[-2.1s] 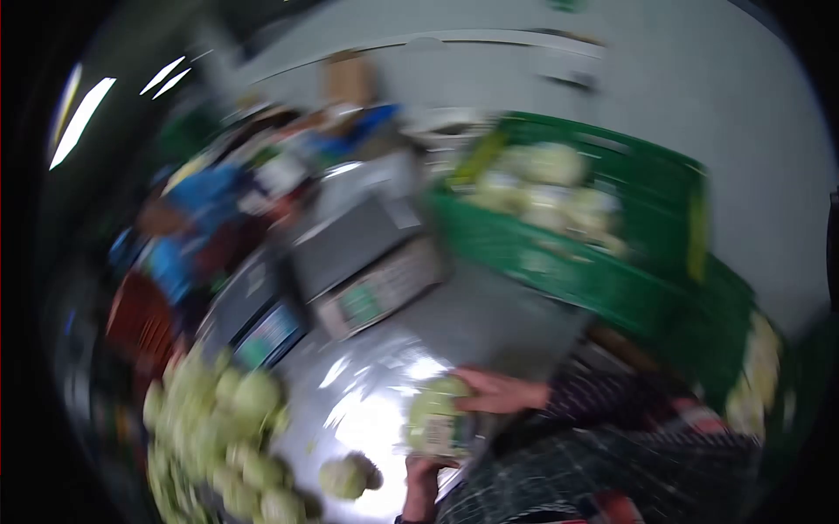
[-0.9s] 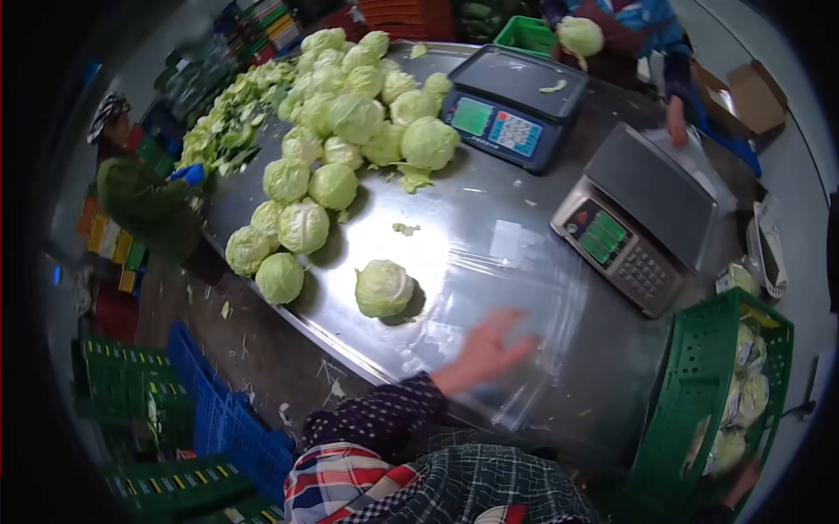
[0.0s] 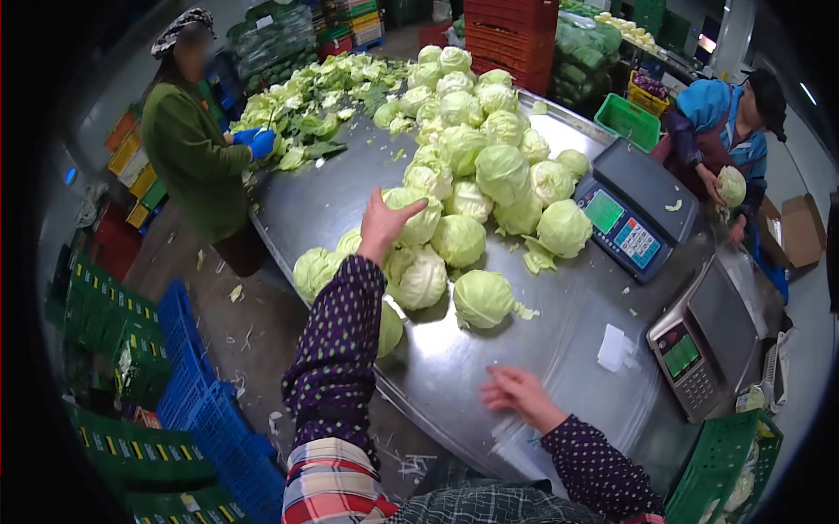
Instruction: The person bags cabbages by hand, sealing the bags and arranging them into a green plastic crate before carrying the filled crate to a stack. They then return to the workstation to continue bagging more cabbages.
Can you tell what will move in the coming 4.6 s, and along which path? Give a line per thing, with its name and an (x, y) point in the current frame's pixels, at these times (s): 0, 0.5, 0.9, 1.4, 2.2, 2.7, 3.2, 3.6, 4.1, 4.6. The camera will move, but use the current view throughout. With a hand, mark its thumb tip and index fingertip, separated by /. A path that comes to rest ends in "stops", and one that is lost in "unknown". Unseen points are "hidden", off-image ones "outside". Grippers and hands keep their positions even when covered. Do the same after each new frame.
pale green cabbage: (482, 299) (482, 299) (482, 299) (482, 299) (482, 299) (546, 274) (587, 345) (661, 429) (726, 303) (714, 302)
pale green cabbage: (410, 216) (491, 289) (506, 331) (502, 332) (518, 344) (736, 344) (735, 336) (735, 336) (735, 336) (737, 368)
left hand: (413, 206)/(378, 192) (499, 313)/(470, 263) (462, 295)/(435, 263) (372, 245)/(369, 246) (523, 359)/(520, 342) (541, 290)/(514, 250) (574, 348)/(561, 315) (622, 433)/(629, 405) (592, 461)/(599, 444) (564, 472)/(583, 458)
right hand: (500, 373)/(490, 371) (535, 320)/(499, 327) (541, 332)/(504, 343) (532, 373)/(507, 381) (550, 331)/(524, 328) (753, 342)/(749, 338) (644, 396)/(637, 380) (668, 424)/(653, 411) (712, 318)/(733, 287) (752, 372)/(753, 363)

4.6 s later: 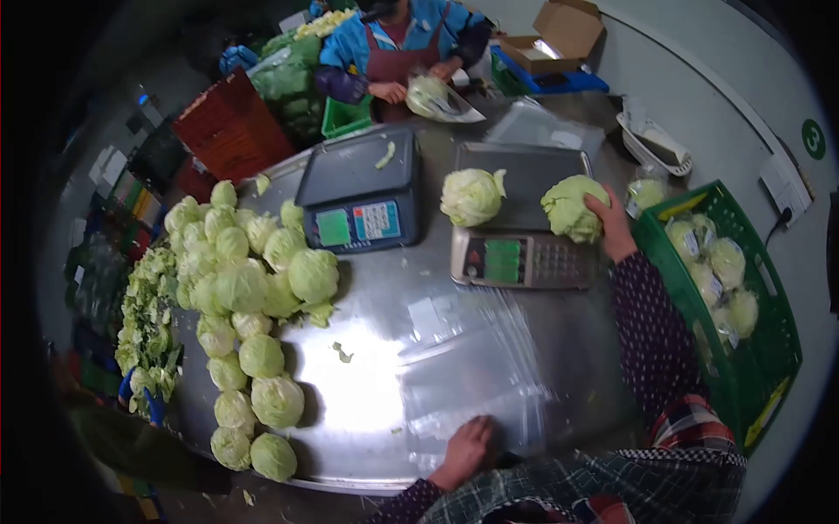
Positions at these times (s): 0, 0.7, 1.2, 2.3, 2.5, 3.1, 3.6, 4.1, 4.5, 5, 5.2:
pale green cabbage: (471, 196) (471, 196) (471, 196) (522, 405) (523, 415) (495, 422) (429, 489) (459, 497) (485, 519) (483, 512) (470, 512)
pale green cabbage: (574, 208) (591, 370) (584, 329) (570, 307) stops
clear plastic bag: hidden (475, 388) (469, 383) (459, 392) (476, 403) (472, 411) (429, 492) (460, 497) outside outside outside
left hand: (490, 441)/(492, 421) (480, 424)/(477, 412) (457, 398)/(457, 390) (484, 419)/(492, 389) (499, 439)/(518, 410) (475, 471)/(481, 459) (365, 499)/(359, 505) (388, 517)/outside outside outside outside
right hand: (584, 203)/(582, 191) (610, 365)/(605, 350) (574, 327)/(596, 295) (549, 383)/(519, 385) (544, 399)/(530, 392) (527, 383)/(532, 379) (509, 447)/(515, 427) (522, 441)/(534, 422) outside outside (642, 506)/(646, 499)

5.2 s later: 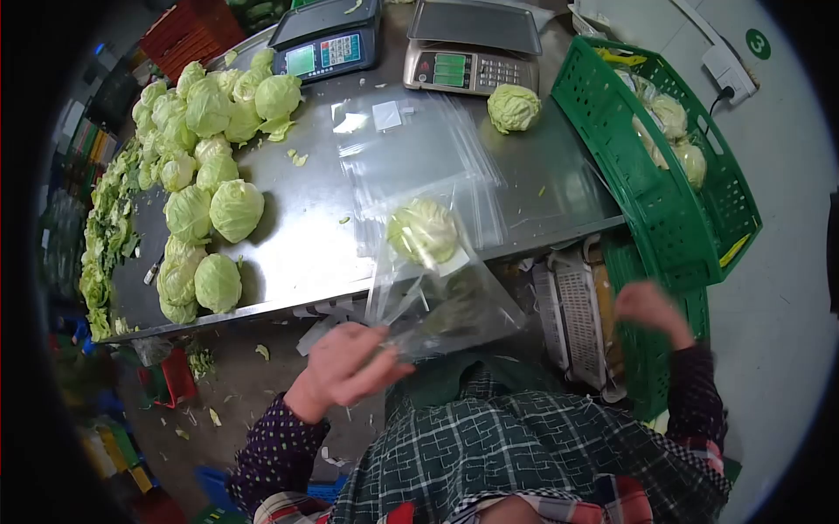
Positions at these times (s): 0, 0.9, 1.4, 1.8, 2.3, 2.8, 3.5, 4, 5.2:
pale green cabbage: (422, 232) (426, 227) (424, 217) (428, 249) (742, 88) (706, 192) hidden hidden (716, 210)
pale green cabbage: (177, 170) (177, 170) (177, 170) (177, 170) (177, 170) (177, 170) (176, 168) (162, 168) (465, 199)
clear plastic bag: (433, 272) (415, 229) (411, 213) (426, 248) (736, 83) (706, 192) hidden hidden (716, 210)
left hand: (402, 358)/(389, 342) (340, 228)/(359, 229) (344, 214)/(358, 230) (421, 235)/(420, 231) (639, 170)/(639, 131) (516, 177)/(502, 168) (184, 166)/(156, 174) (163, 161)/(148, 179) (414, 188)/(412, 177)
right hand: (622, 313)/(624, 307) (491, 233)/(501, 178) (437, 154)/(448, 158) (449, 211)/(443, 205) (736, 138)/(711, 123) (715, 222)/(725, 212) (465, 103)/(466, 95) (545, 138)/(546, 141) (483, 159)/(447, 173)

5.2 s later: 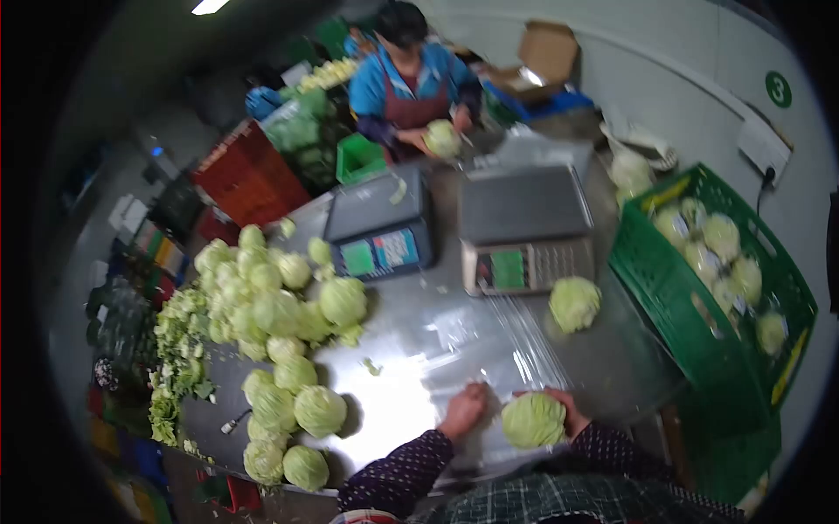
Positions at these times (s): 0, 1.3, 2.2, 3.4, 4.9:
pale green cabbage: (574, 304) (574, 304) (630, 321) (575, 388) (540, 429)
pale green cabbage: (534, 419) (503, 401) (534, 396) (528, 399) (524, 398)
clear plastic bag: (505, 380) (524, 390) (553, 402) (560, 386) (529, 430)
left hand: (486, 402)/(484, 391) (519, 431)/(538, 378) (529, 438)/(545, 405) (556, 423)/(568, 373) (506, 501)/(504, 497)
right hand: (548, 386)/(516, 397) (579, 403)/(577, 365) (679, 303)/(624, 291) (586, 373)/(598, 364) (585, 442)/(594, 430)

